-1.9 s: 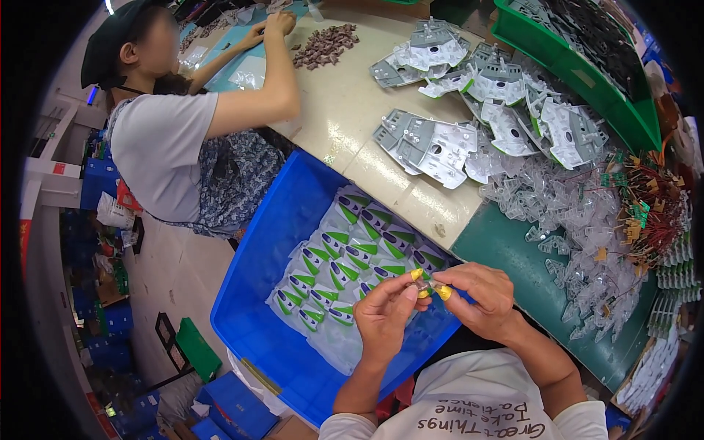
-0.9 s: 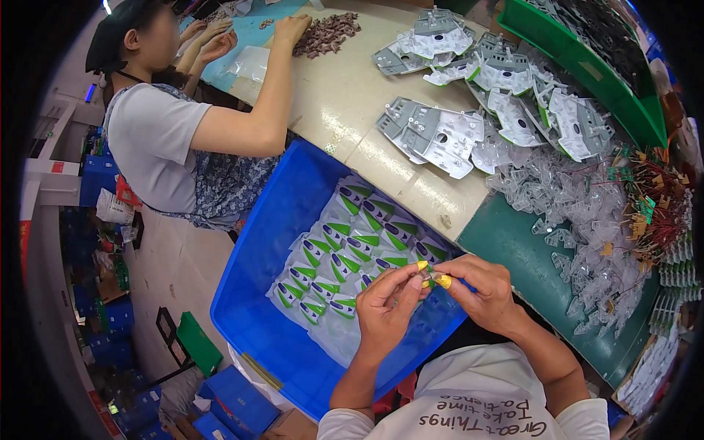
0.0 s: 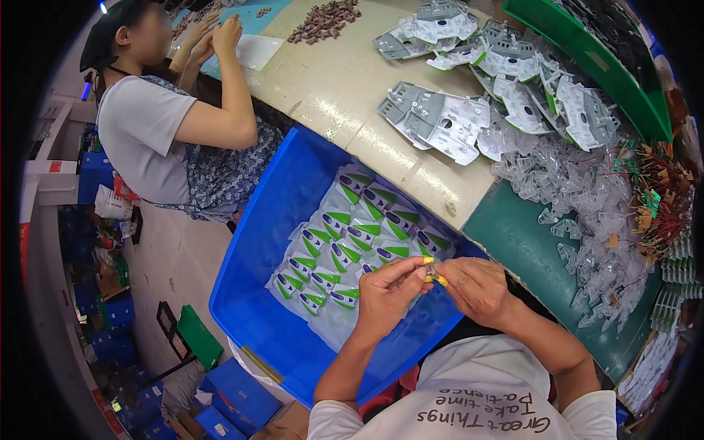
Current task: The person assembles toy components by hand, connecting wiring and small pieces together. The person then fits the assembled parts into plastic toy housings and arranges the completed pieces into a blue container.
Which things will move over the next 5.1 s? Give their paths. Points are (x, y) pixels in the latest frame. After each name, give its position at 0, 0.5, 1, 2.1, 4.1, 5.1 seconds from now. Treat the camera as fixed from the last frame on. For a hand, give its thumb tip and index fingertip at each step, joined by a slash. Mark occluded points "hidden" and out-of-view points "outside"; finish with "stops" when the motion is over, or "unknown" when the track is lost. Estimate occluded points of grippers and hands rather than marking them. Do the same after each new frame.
small brown plastic piece: (432, 271) (434, 274) (436, 262) (306, 52) hidden hidden
left hand: (424, 271)/(428, 258) (427, 278)/(430, 261) (422, 265)/(424, 246) (313, 46)/(314, 48) (422, 121)/(423, 115) (427, 273)/(425, 266)
right hand: (447, 277)/(442, 266) (447, 282)/(447, 267) (450, 273)/(451, 250) (485, 230)/(481, 216) (568, 414)/(573, 415) (598, 190)/(603, 175)

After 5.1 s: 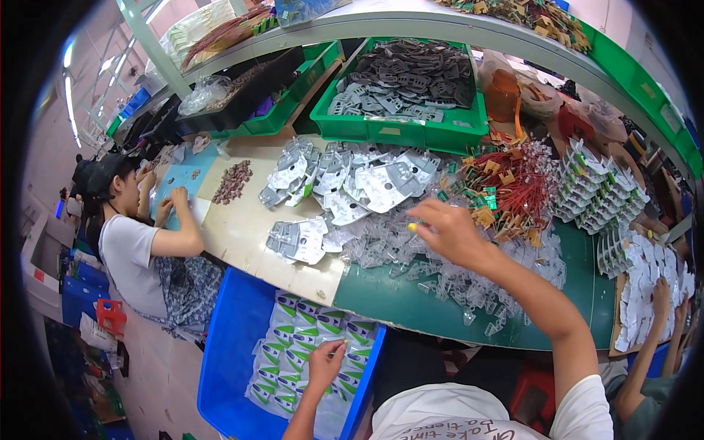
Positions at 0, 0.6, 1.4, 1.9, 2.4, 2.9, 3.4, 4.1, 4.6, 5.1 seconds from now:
white and green toy housing: (267, 374) (267, 374) (267, 374) (267, 374) (261, 375) (271, 372) (299, 330) (339, 320) (322, 194) (311, 206)
white and green toy housing: (271, 352) (271, 352) (271, 352) (268, 346) (260, 376) (269, 373) (270, 327) (295, 308) (309, 296) (332, 292)
gray plastic plate: hidden hidden hidden hidden (405, 195) (373, 256) (345, 306) (324, 293) (316, 171) (319, 187)
left hand: (343, 346)/(342, 342) (357, 356)/(356, 352) (324, 380)/(323, 380) (282, 340)/(269, 354) (270, 365)/(250, 381) (279, 365)/(263, 382) (306, 348)/(292, 320) (304, 333)/(345, 285) (303, 310)/(344, 275) (335, 306)/(351, 293)
right hand: (415, 227)/(414, 215) (404, 94)/(408, 91) (408, 91)/(404, 74) unknown

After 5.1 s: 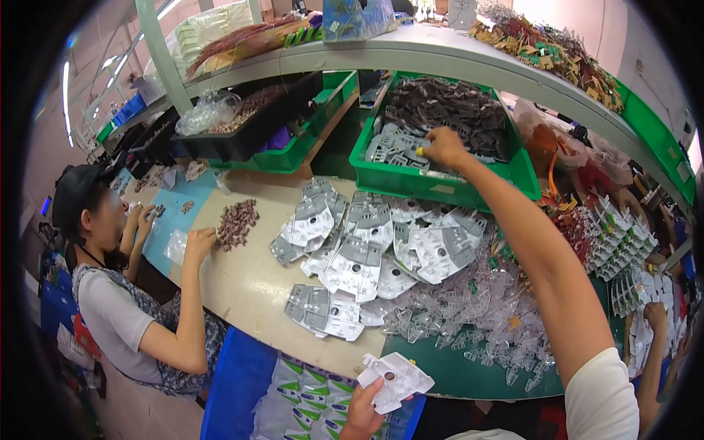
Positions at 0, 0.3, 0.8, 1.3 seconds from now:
white and green toy housing: (395, 381) (405, 380) (407, 360) (403, 364)
gray plastic plate: hidden (451, 149) (397, 345) (386, 348)
left hand: (379, 384)/(391, 365) (395, 379)/(401, 368) (400, 356)/(394, 338) (394, 360)/(391, 342)
right hand: (421, 152)/(427, 143) (456, 143)/(456, 141) (416, 330)/(406, 319) (404, 336)/(397, 326)

